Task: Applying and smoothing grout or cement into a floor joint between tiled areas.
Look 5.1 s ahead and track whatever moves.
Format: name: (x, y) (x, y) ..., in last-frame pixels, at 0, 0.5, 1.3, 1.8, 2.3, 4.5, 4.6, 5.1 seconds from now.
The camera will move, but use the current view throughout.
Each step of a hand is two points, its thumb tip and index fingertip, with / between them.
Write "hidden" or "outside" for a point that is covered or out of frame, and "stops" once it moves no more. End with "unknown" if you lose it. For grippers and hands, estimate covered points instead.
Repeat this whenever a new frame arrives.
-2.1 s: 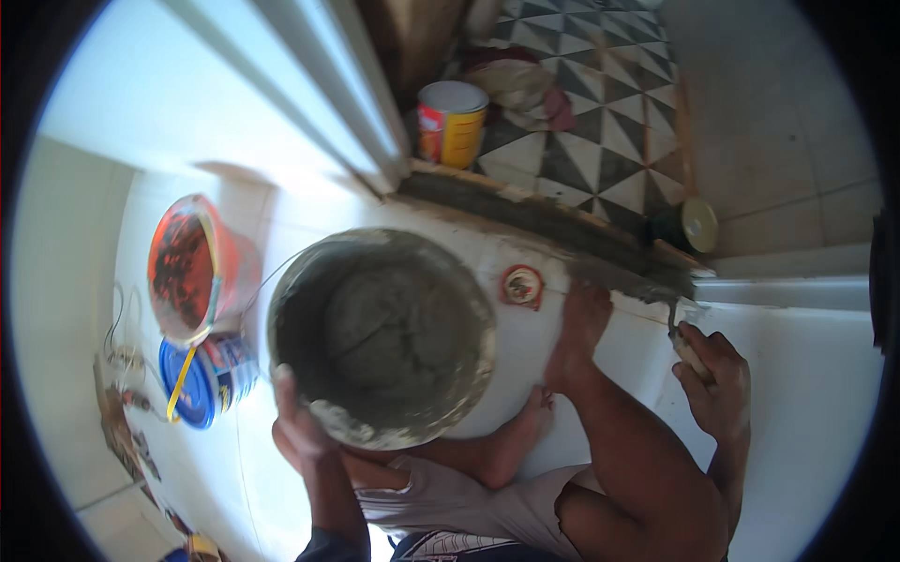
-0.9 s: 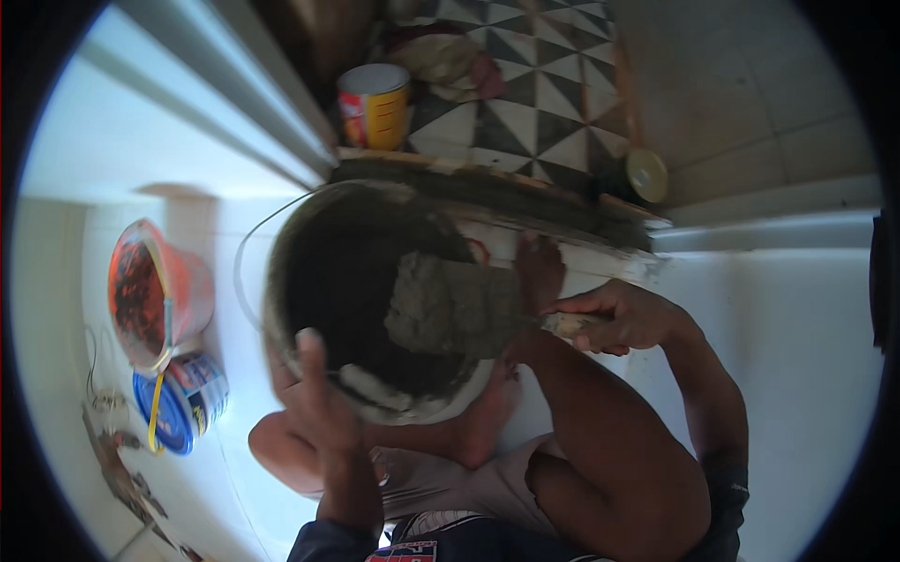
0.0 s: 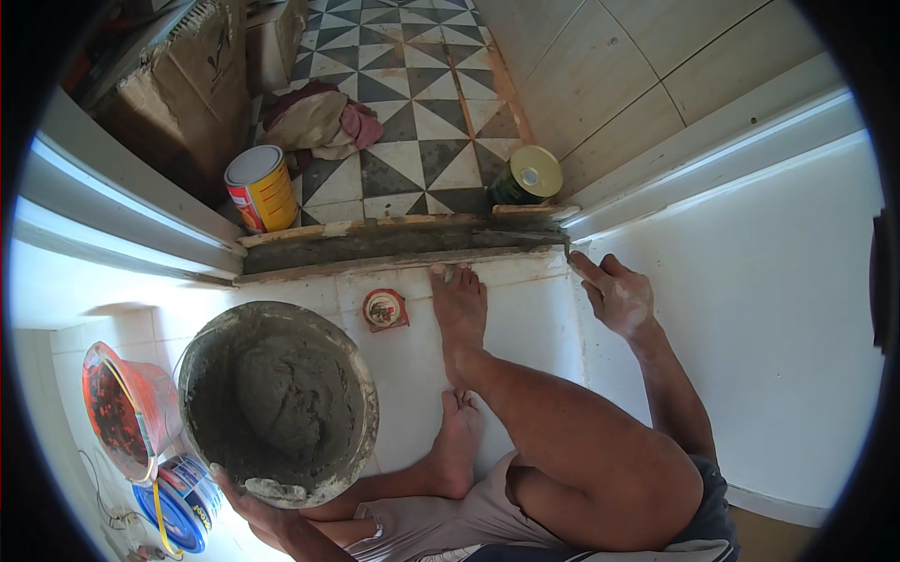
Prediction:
gray cement bucket: (278, 403) (277, 408) (320, 380) (312, 374) (293, 386) (273, 417) stops
wooden-handled trowel: (551, 239) (572, 244) (373, 368) (433, 325) (504, 242) (346, 408) (350, 404) (337, 390)
left hand: (215, 471)/(230, 444) (215, 479)/(220, 452) (288, 440)/(251, 410) (256, 430)/(237, 404) (226, 456)/(221, 425) (207, 455)/(195, 446) (206, 455)/(195, 445) (185, 455)/(169, 448)
right hand: (591, 285)/(577, 257) (606, 286)/(597, 256) (412, 376)/(406, 360) (510, 351)/(484, 329) (557, 279)/(540, 250) (409, 365)/(382, 351) (410, 362)/(385, 349) (406, 363)/(390, 340)

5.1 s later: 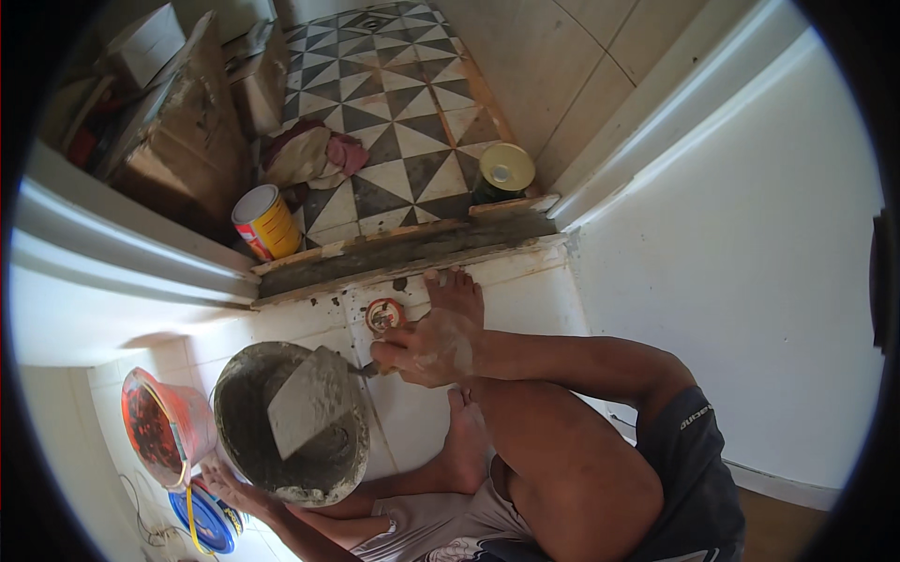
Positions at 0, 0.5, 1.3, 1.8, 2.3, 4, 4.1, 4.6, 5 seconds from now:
green can with gold lid: (502, 174) (502, 174) (496, 175) (497, 175) (494, 174) (495, 177) (494, 177) (498, 172) (503, 129)
left hand: (215, 459)/(202, 456) (216, 379)/(195, 340) (432, 260)/(408, 233) (431, 261)/(411, 234) (433, 270)/(414, 235) (428, 282)/(423, 226) (428, 282)/(424, 225) (425, 280)/(417, 224) (424, 280)/(416, 227)
right hand: (403, 363)/(385, 343) (359, 287)/(363, 244) (477, 191)/(496, 145) (485, 192)/(499, 145) (478, 188)/(503, 144) (503, 159)/(536, 121) (505, 163)/(536, 124) (478, 186)/(505, 139) (504, 136)/(535, 83)

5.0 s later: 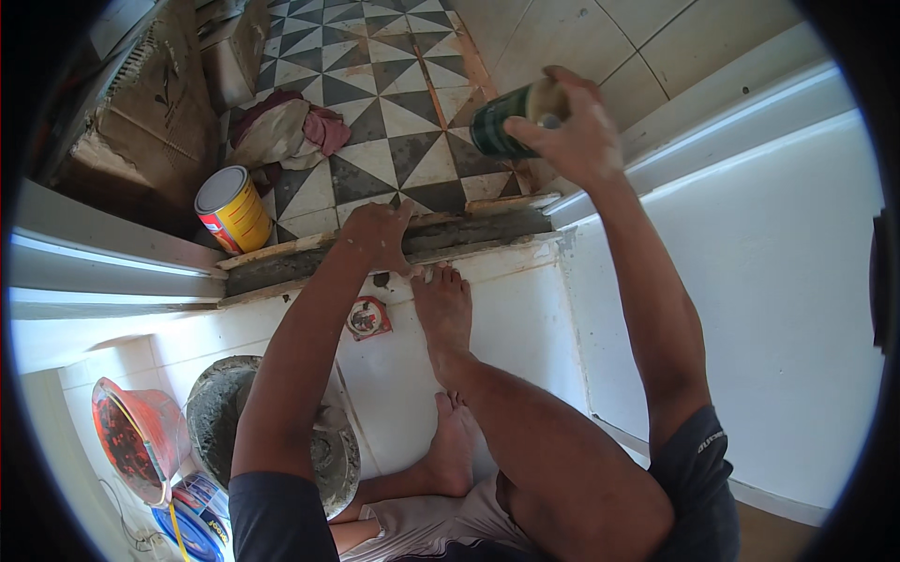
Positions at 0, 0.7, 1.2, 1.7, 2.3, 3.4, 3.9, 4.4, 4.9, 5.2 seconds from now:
green can with gold lid: (517, 119) (525, 156) (473, 164) (421, 174) (413, 174) stops
left hand: (408, 275)/(400, 216) (409, 277)/(401, 215) (411, 278)/(399, 219) (407, 238)/(380, 202) (410, 244)/(378, 191) (411, 253)/(377, 237) (411, 254)/(380, 240) (410, 255)/(373, 239) (405, 255)/(375, 235) (400, 254)/(373, 225)
right hand: (515, 127)/(554, 72) (531, 156)/(564, 96) (454, 173)/(484, 127) (404, 202)/(411, 136) (399, 176)/(426, 130) (400, 187)/(437, 132) (397, 210)/(432, 133) (406, 214)/(432, 131) (418, 217)/(442, 135) (412, 207)/(442, 130)

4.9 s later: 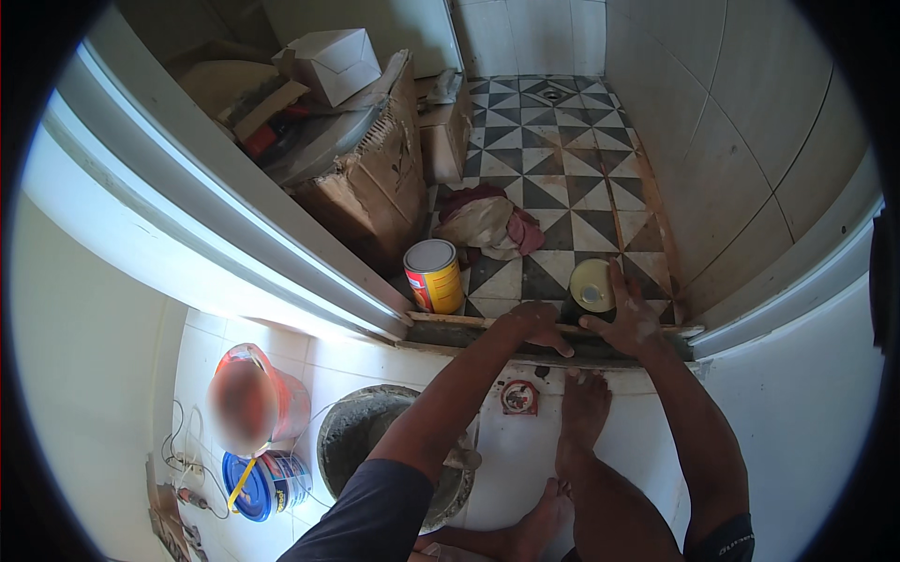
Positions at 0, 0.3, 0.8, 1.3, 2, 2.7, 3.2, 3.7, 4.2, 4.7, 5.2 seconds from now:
green can with gold lid: (589, 291) (591, 290) (588, 287) (621, 286) (654, 280) (651, 283) (636, 277) (640, 281) (622, 284) stops
right hand: (586, 327)/(618, 260) (583, 318)/(619, 255) (569, 303)/(604, 246) (606, 304)/(628, 251) (632, 281)/(657, 240) (642, 280)/(677, 247) (638, 283)/(678, 251) (641, 315)/(667, 283) (615, 301)/(653, 284) (616, 292)/(659, 283) (613, 288)/(656, 273)

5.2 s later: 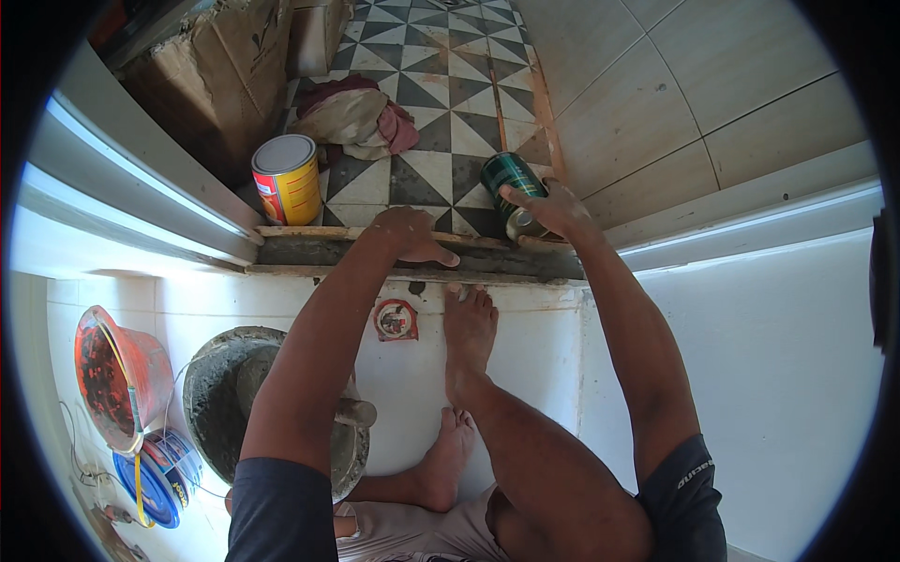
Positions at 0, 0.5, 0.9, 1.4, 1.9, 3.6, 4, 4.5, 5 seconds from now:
green can with gold lid: (516, 194) (522, 193) (555, 202) (574, 209) (571, 208) (537, 203) (541, 204) (514, 210) (515, 204)
right hand: (502, 196)/(545, 187) (504, 208)/(542, 188) (541, 196)/(584, 178) (552, 184)/(578, 188) (557, 186)/(577, 187) (527, 185)/(546, 191) (532, 181)/(551, 182) (493, 180)/(534, 173) (499, 218)/(527, 163)

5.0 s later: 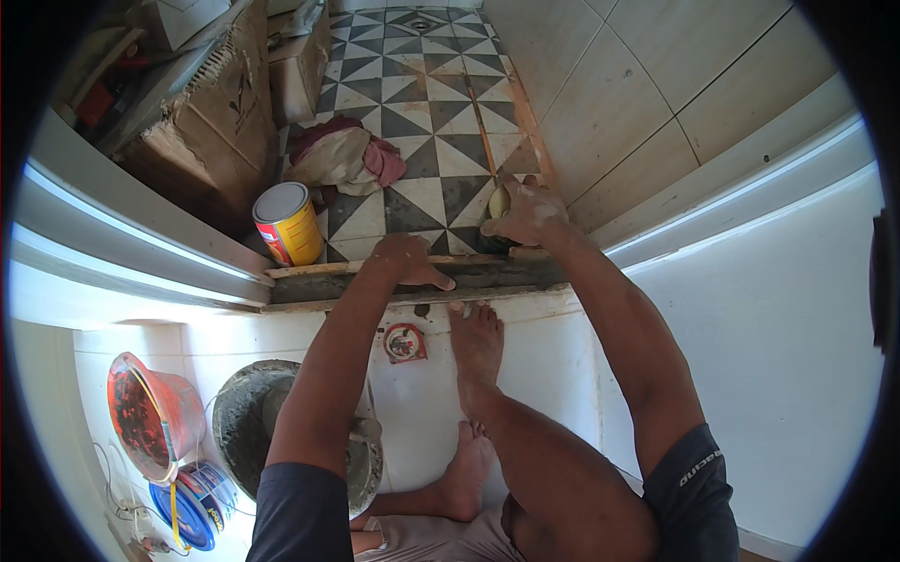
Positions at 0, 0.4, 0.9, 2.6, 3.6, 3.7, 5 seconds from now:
gray cement bucket: (297, 440) (297, 440) (297, 440) (297, 441) (331, 432) (333, 431) (310, 443)
wooden-handled trowel: (360, 429) (360, 429) (360, 429) (319, 422) (414, 400) (415, 402) (327, 283)
left hand: (448, 291)/(418, 260) (446, 292)/(419, 260) (444, 288)/(419, 264) (241, 479)/(249, 448) (321, 468)/(279, 430) (325, 467)/(281, 429) (261, 498)/(261, 465)
right hand: (490, 233)/(511, 174) (476, 234)/(509, 174) (474, 208)/(511, 163) (362, 428)/(346, 411) (451, 414)/(452, 392) (449, 418)/(450, 396) (378, 314)/(362, 276)

